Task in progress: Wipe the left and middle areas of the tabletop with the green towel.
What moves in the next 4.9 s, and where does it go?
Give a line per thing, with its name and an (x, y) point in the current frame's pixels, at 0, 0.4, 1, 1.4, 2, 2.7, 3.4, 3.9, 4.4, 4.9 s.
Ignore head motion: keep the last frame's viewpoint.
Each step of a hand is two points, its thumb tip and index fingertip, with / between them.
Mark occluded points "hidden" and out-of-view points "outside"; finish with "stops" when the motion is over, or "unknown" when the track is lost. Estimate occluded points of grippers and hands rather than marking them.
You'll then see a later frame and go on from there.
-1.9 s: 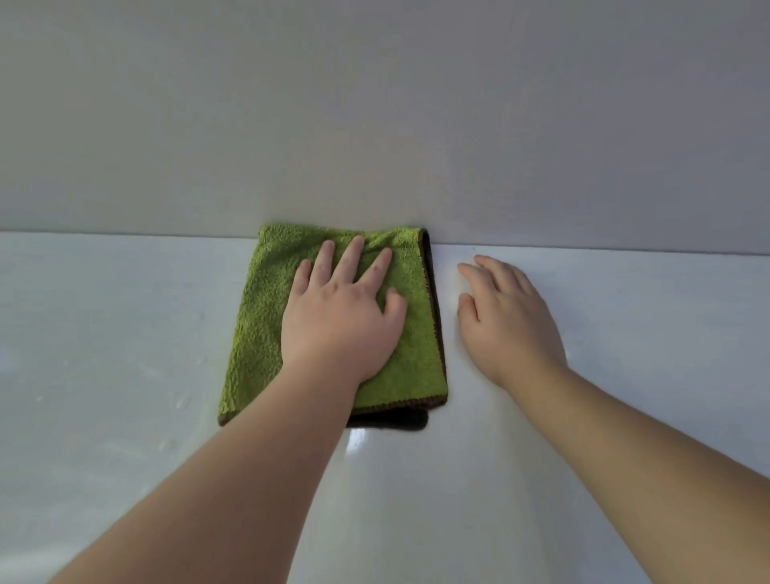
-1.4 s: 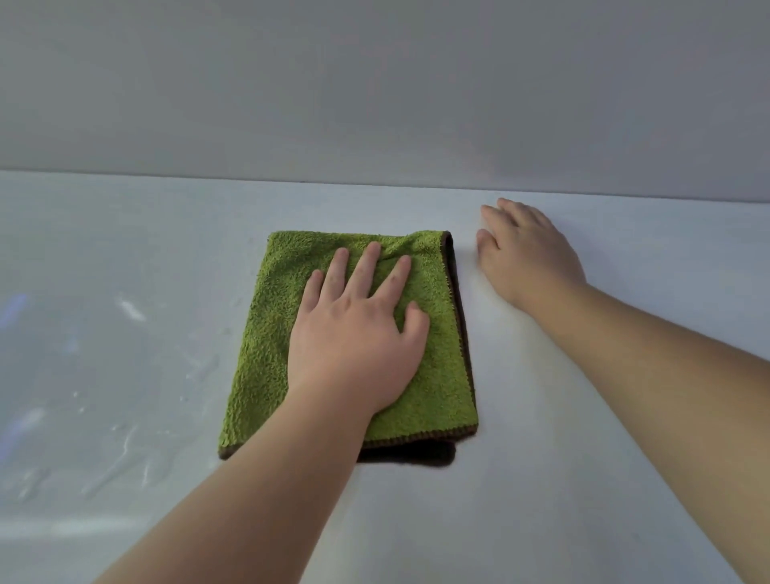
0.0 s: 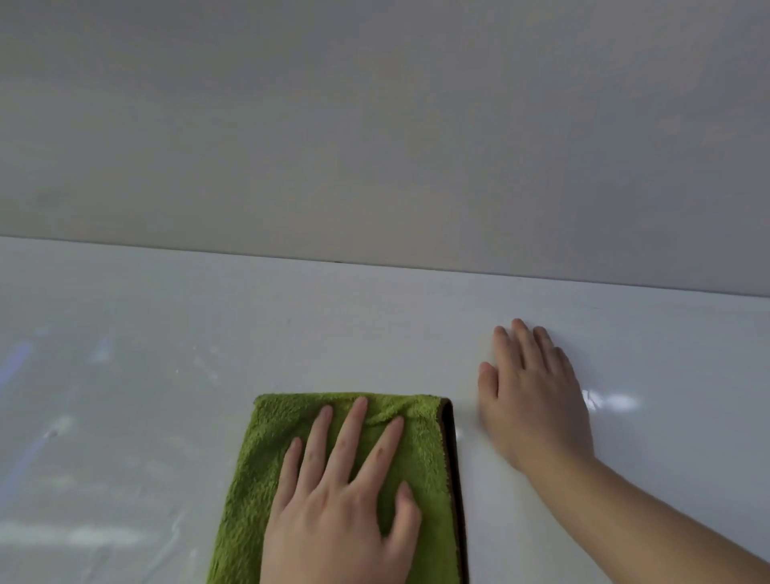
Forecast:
green towel: (343, 512) (354, 384) (366, 332) (354, 357) (242, 575) outside (224, 453) (260, 349) (274, 321) (193, 477)
left hand: (411, 505)/(407, 434) (408, 350)/(400, 300) (416, 301)/(411, 264) (403, 338)/(400, 295) (310, 548)/(314, 451) outside (280, 405)/(286, 346) (304, 318)/(314, 279) (313, 304)/(322, 266) (242, 465)/(259, 391)
right hand: (492, 364)/(502, 330) (486, 363)/(500, 333) (495, 366)/(510, 339) (496, 366)/(506, 329) (423, 427)/(439, 372) (374, 404)/(389, 357) (372, 409)/(388, 359) (377, 406)/(394, 369) (378, 406)/(391, 359) (378, 408)/(389, 363)

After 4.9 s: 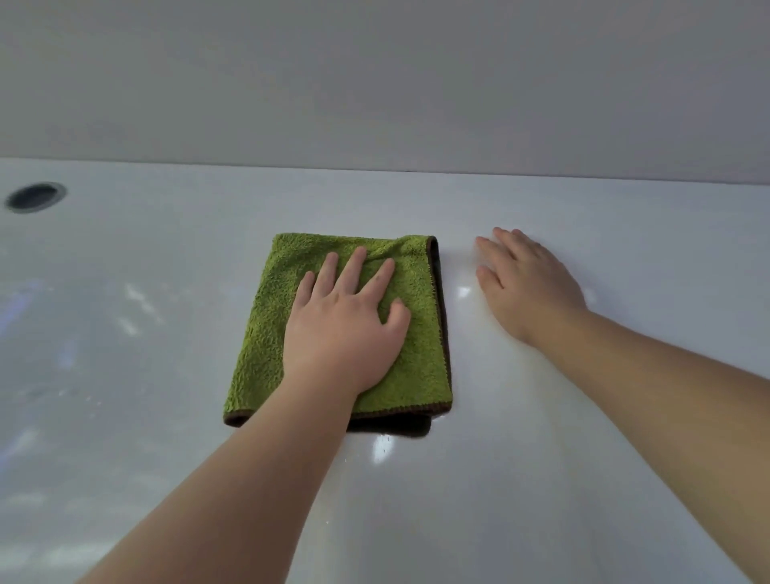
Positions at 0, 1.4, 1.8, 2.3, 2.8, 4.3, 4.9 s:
green towel: (346, 320) (309, 332) (301, 238) (304, 214) (305, 212) (229, 212) (199, 293)
left hand: (399, 296)/(389, 252) (361, 296)/(350, 242) (345, 203)/(338, 173) (344, 181)/(338, 154) (342, 181)/(336, 154) (265, 182)/(260, 156) (248, 255)/(237, 210)
right hand: (485, 266)/(481, 238) (480, 263)/(484, 252) (483, 282)/(483, 257) (401, 189)/(405, 172) (401, 193)/(405, 179) (387, 198)/(389, 184) (368, 194)/(382, 181)

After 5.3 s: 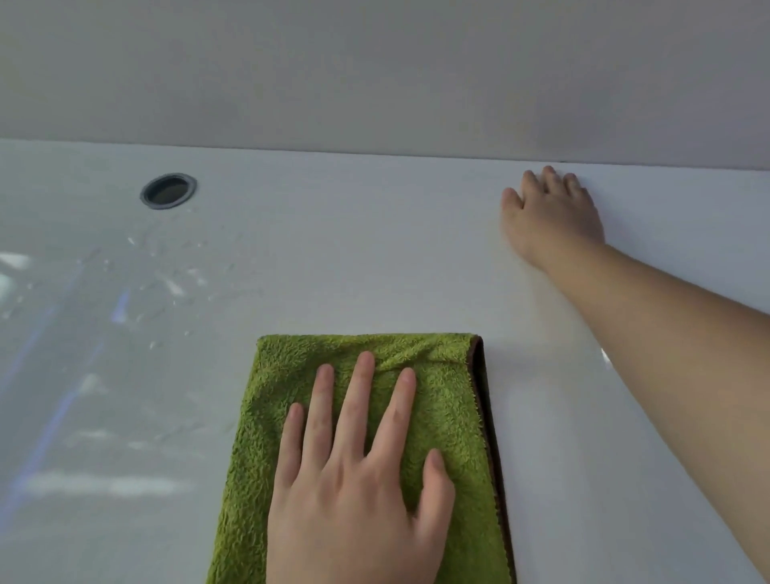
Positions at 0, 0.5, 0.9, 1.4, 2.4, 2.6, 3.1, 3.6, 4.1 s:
green towel: (366, 466) (369, 451) (376, 274) (388, 213) (359, 388) (347, 445) (353, 393) (368, 243) (378, 212)
left hand: (441, 473)/(416, 385) (444, 465)/(412, 390) (430, 234)/(406, 186) (437, 174)/(414, 143) (424, 356)/(401, 286) (419, 446)/(402, 370) (416, 382)/(402, 329) (417, 198)/(399, 160) (420, 178)/(405, 147)

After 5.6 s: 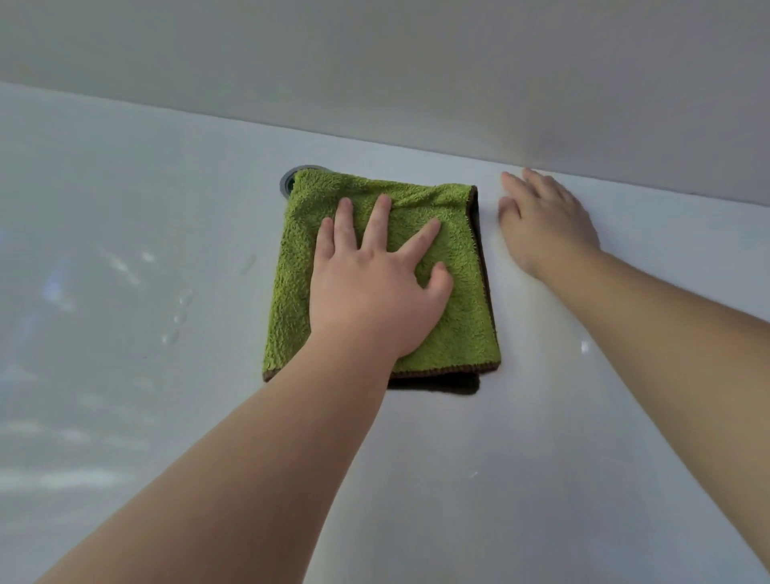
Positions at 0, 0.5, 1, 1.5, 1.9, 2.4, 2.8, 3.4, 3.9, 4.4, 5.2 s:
green towel: (383, 269) (388, 443) (385, 520) (392, 315) (386, 220) (383, 205) (373, 282) (314, 513) (294, 541) (267, 317) (295, 197)
left hand: (444, 259)/(436, 208) (475, 436)/(460, 350) (479, 495)/(453, 400) (460, 283)/(432, 217) (443, 193)/(424, 147) (442, 185)/(422, 144) (444, 283)/(425, 222) (413, 506)/(390, 393) (390, 498)/(362, 389) (339, 277)/(318, 204) (344, 165)/(334, 123)
right hand: (508, 199)/(507, 175) (511, 222)/(506, 212) (511, 221)/(508, 207) (499, 210)/(508, 196) (497, 192)/(495, 172) (495, 193)/(496, 173) (488, 205)/(493, 189) (463, 261)/(461, 226) (430, 256)/(429, 229) (429, 185)/(436, 159) (422, 189)/(430, 162)

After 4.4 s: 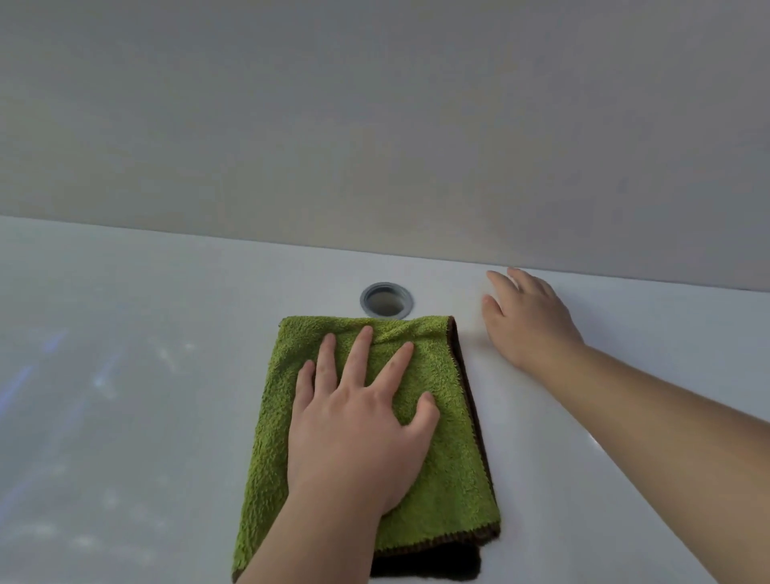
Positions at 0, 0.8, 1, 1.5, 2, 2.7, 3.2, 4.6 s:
green towel: (367, 427) (372, 310) (371, 312) (313, 376) (270, 437) (324, 296) (292, 403) (282, 391)
left hand: (431, 390)/(406, 323) (417, 285)/(403, 249) (412, 293)/(401, 257) (364, 357)/(356, 304) (336, 406)/(325, 337) (370, 283)/(359, 250) (350, 400)/(339, 335) (342, 364)/(327, 305)
right hand: (490, 296)/(491, 272) (481, 298)/(485, 274) (482, 297)/(485, 276) (445, 352)/(460, 317) (432, 391)/(443, 351) (432, 398)/(445, 359) (430, 395)/(440, 353) (429, 393)/(445, 356)

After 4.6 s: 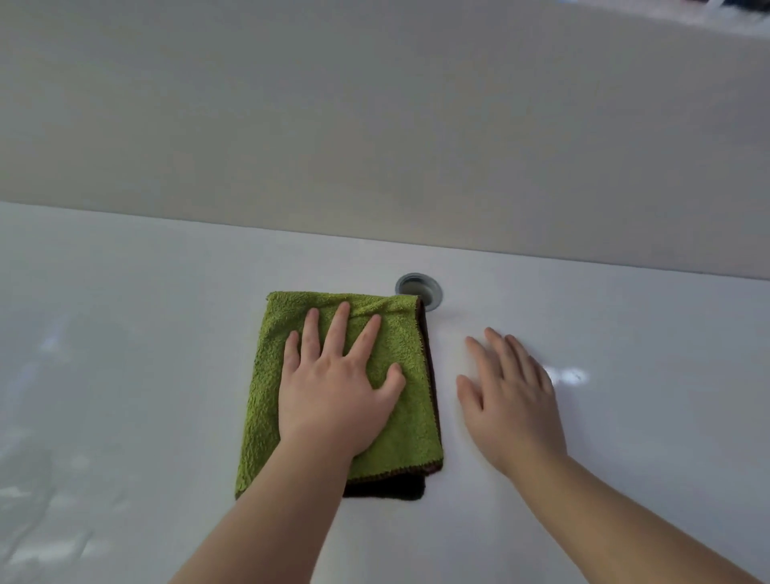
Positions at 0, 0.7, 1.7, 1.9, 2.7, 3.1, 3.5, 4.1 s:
green towel: (343, 383) (355, 298) (265, 288) (230, 286) (157, 278) (139, 327) (60, 460) (14, 570)
left hand: (398, 359)/(372, 303) (402, 283)/(385, 244) (296, 265)/(293, 231) (260, 260)/(260, 227) (200, 261)/(200, 221) (186, 316)/(189, 267) (115, 448)/(124, 371) (79, 556)/(93, 461)
right hand: (467, 378)/(471, 342) (467, 381)/(471, 349) (367, 278)/(374, 254) (345, 278)/(360, 253) (349, 278)/(354, 257) (296, 287)/(311, 260) (293, 287)/(310, 267) (290, 287)/(306, 265)

